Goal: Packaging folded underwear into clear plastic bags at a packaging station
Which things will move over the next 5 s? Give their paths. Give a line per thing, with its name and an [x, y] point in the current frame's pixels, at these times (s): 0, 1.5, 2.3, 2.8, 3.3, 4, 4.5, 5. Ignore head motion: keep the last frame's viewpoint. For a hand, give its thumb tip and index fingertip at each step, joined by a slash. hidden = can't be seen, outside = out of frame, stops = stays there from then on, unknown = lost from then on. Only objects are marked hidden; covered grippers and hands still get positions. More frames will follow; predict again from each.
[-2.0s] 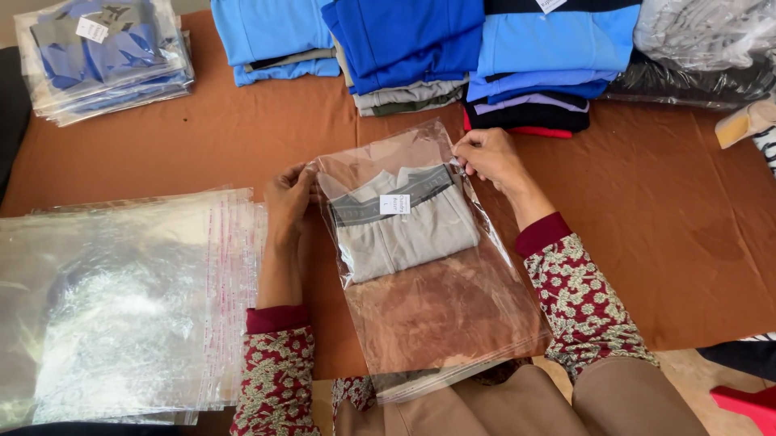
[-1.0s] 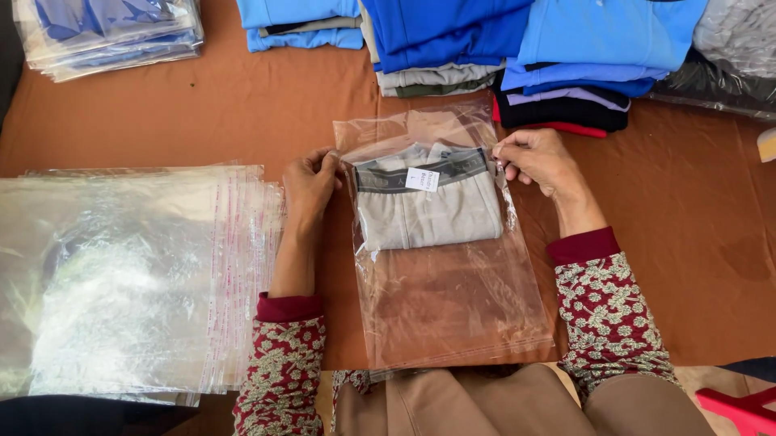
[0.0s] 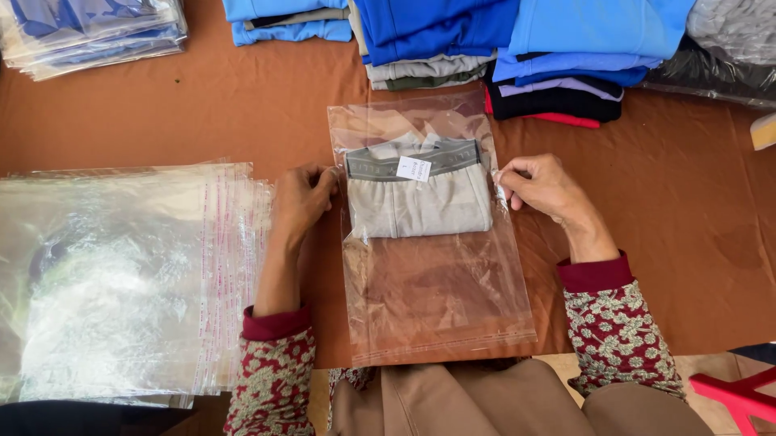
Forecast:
clear plastic bag with grey underwear: [424, 223] [441, 236] [434, 183] [429, 221] [434, 243] [432, 235] [431, 225] [427, 218]
left hand: [337, 177]/[338, 188] [358, 229]/[353, 230] [333, 132]/[332, 129] [357, 265]/[350, 240] [357, 301]/[336, 248] [355, 225]/[352, 212] [346, 140]/[348, 150] [347, 172]/[351, 180]
right hand: [503, 181]/[498, 189] [525, 212]/[523, 214] [559, 150]/[555, 140] [528, 248]/[515, 242] [528, 305]/[519, 272] [513, 204]/[508, 208] [501, 130]/[499, 137] [512, 180]/[511, 196]

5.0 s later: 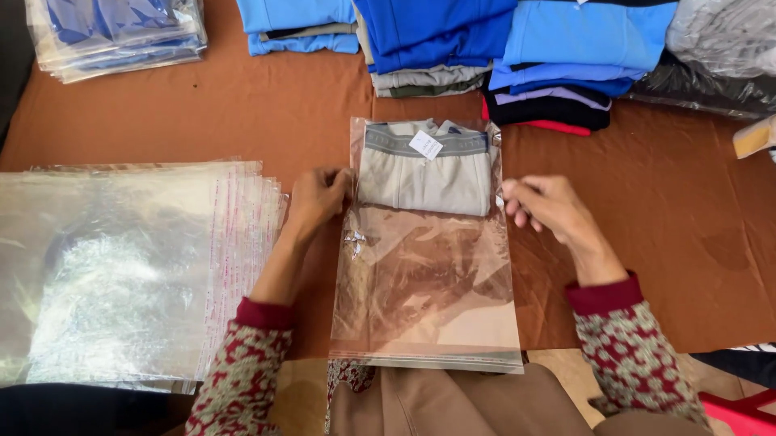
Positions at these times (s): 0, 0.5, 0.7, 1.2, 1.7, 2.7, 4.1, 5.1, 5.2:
clear plastic bag with grey underwear: [426, 220] [428, 227] [429, 228] [427, 229] [428, 224] [437, 203] [425, 171] [423, 207] [421, 205]
left hand: [348, 174]/[352, 182] [347, 193]/[351, 199] [343, 194]/[346, 203] [351, 210]/[349, 221] [359, 218]/[356, 212] [363, 201]/[352, 180] [358, 215]/[351, 224] [356, 169]/[338, 155] [355, 166]/[331, 147]
right hand: [509, 184]/[509, 200] [505, 245]/[503, 252] [506, 243]/[506, 253] [510, 237]/[505, 240] [508, 224]/[506, 224] [544, 195]/[551, 180] [521, 190]/[529, 186] [487, 161]/[486, 153] [485, 161]/[486, 152]

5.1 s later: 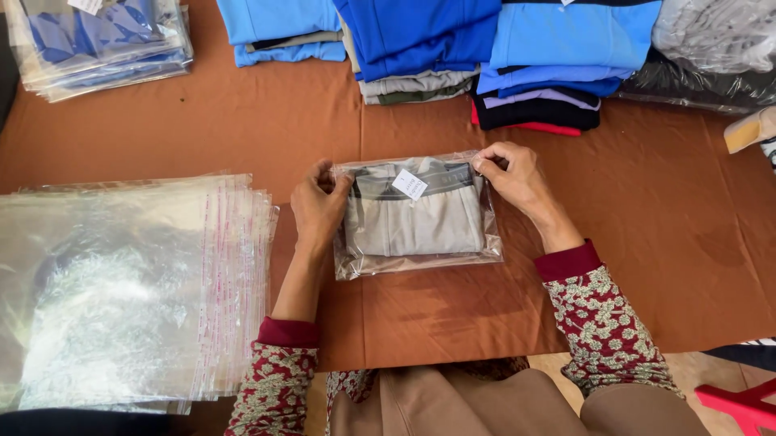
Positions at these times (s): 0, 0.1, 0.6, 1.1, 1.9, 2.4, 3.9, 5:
left hand: [347, 181]/[328, 167] [346, 178]/[321, 160] [373, 184]/[340, 152] [417, 223]/[377, 165] [432, 241]/[400, 177] [432, 242]/[400, 182] [409, 224]/[375, 167] [437, 248]/[408, 183]
right hand: [476, 168]/[475, 160] [475, 169]/[474, 159] [474, 171]/[474, 163] [482, 159]/[489, 132] [418, 217]/[419, 171] [416, 220]/[417, 173] [421, 220]/[427, 170] [407, 239]/[407, 186]

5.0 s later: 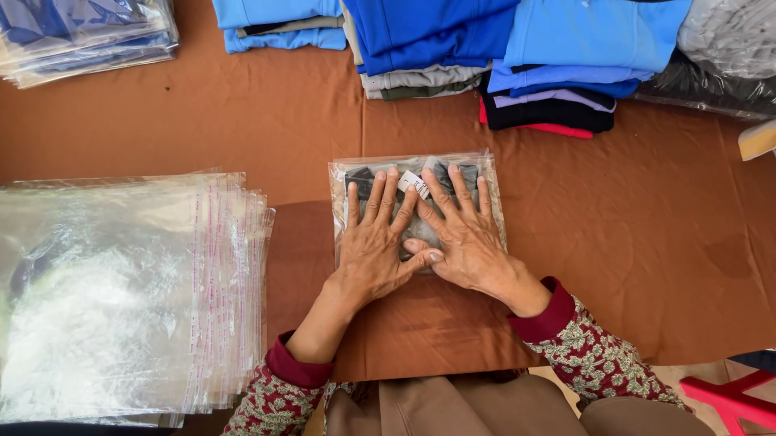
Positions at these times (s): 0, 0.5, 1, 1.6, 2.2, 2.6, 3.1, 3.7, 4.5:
clear plastic bag with grey underwear: [416, 212] [419, 214] [415, 214] [413, 222] [419, 227] [321, 190] [156, 130] [112, 118] [112, 111]
left hand: [441, 259]/[412, 188] [440, 259]/[412, 190] [418, 232]/[382, 175] [354, 260]/[343, 250] [340, 259]/[329, 235] [245, 230]/[240, 208] [87, 168]/[84, 155] [42, 143]/[19, 143] [186, 181]/[146, 161]
right hand: [409, 248]/[410, 192] [411, 248]/[413, 194] [434, 230]/[439, 183] [490, 249]/[495, 237] [499, 256]/[499, 230] [401, 209]/[392, 185] [242, 144]/[230, 110] [198, 156]/[187, 123] [406, 219]/[399, 192]

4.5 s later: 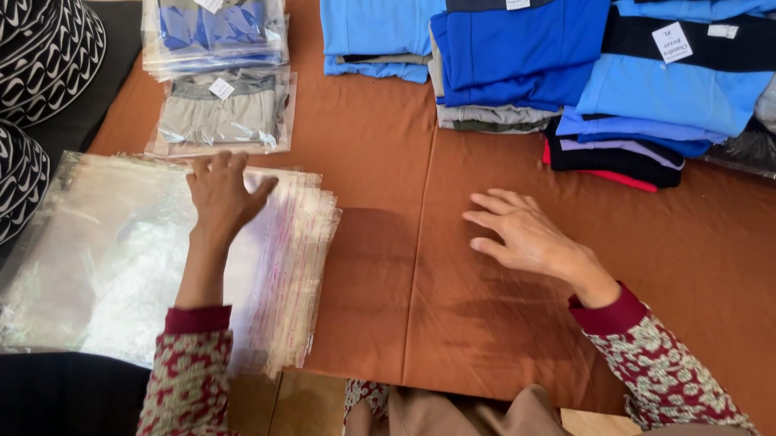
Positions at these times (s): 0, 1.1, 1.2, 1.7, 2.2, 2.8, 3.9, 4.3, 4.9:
empty clear plastic bag: hidden [416, 200] [418, 196] [414, 207] [414, 210] [415, 206] [399, 203] [406, 216] [418, 221]
light blue underwear with black waistband: [380, 24] [380, 24] [380, 24] [380, 24] [380, 24] [380, 24] [385, 6] [377, 95] [499, 198]
left hand: [273, 180]/[243, 158] [485, 252]/[482, 251] [489, 256]/[484, 252] [451, 220]/[417, 185] [458, 223]/[428, 182] [480, 241]/[468, 234] [463, 253]/[472, 223] [493, 267]/[478, 222] [510, 286]/[490, 237]
right hand: [474, 245]/[468, 218] [493, 239]/[479, 214] [495, 244]/[484, 223] [521, 236]/[509, 196] [518, 225]/[522, 199] [529, 230]/[525, 197] [399, 29]/[399, 45] [400, 90]/[406, 99] [544, 226]/[546, 229]

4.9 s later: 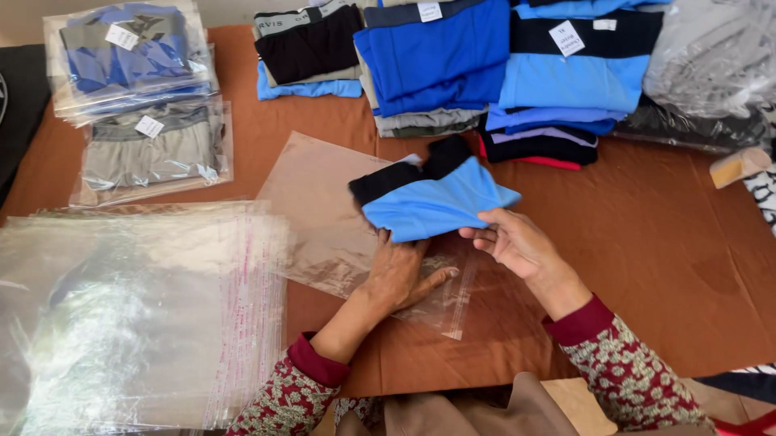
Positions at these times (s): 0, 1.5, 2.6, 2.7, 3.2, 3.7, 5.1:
empty clear plastic bag: [358, 228] [386, 221] [386, 221] [386, 221] [386, 221] [386, 221] [404, 227]
light blue underwear with black waistband: [433, 194] [487, 235] [498, 240] [497, 239] [500, 253] [512, 241] [585, 248]
left hand: [457, 275]/[433, 232] [426, 250]/[417, 247] [429, 238]/[418, 245] [431, 242]/[417, 243] [473, 242]/[447, 225] [496, 242]/[480, 222] [471, 276]/[465, 268]
right hand: [480, 214]/[482, 216] [515, 186]/[524, 173] [529, 206]/[540, 205] [531, 204]/[538, 201] [498, 235]/[489, 209] [495, 257]/[502, 202] [602, 255]/[610, 210]

